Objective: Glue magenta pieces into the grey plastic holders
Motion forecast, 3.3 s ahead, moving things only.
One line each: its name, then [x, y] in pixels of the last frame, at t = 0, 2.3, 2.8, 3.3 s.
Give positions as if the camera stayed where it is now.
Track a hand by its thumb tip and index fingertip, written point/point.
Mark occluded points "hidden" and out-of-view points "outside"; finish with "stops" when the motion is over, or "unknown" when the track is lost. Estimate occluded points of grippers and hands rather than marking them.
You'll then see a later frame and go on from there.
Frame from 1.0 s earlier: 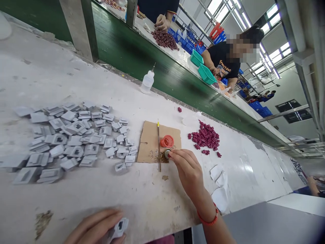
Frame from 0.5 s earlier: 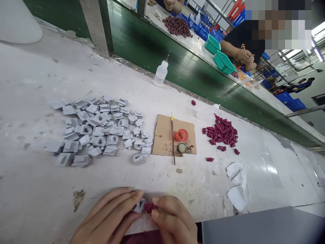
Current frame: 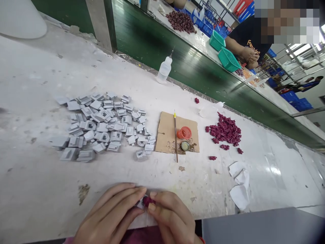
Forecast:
small magenta piece: [148, 201] hidden hidden [17, 142]
small magenta piece: [212, 158] [192, 147] [191, 153] [163, 207]
right hand: [157, 215]/[148, 210] [195, 148]/[186, 144] [197, 158]/[191, 153] [169, 215]/[166, 209]

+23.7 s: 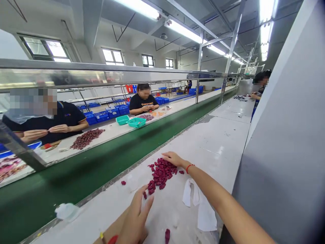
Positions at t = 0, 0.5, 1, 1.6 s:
pile of magenta pieces: [161, 174] [165, 182] [163, 189] [176, 205]
white paper scraps: [201, 205] [201, 205] [195, 162] [198, 159]
right hand: [162, 158]/[161, 155] [173, 187]/[167, 170] [197, 156]/[194, 158] [176, 191]/[174, 179]

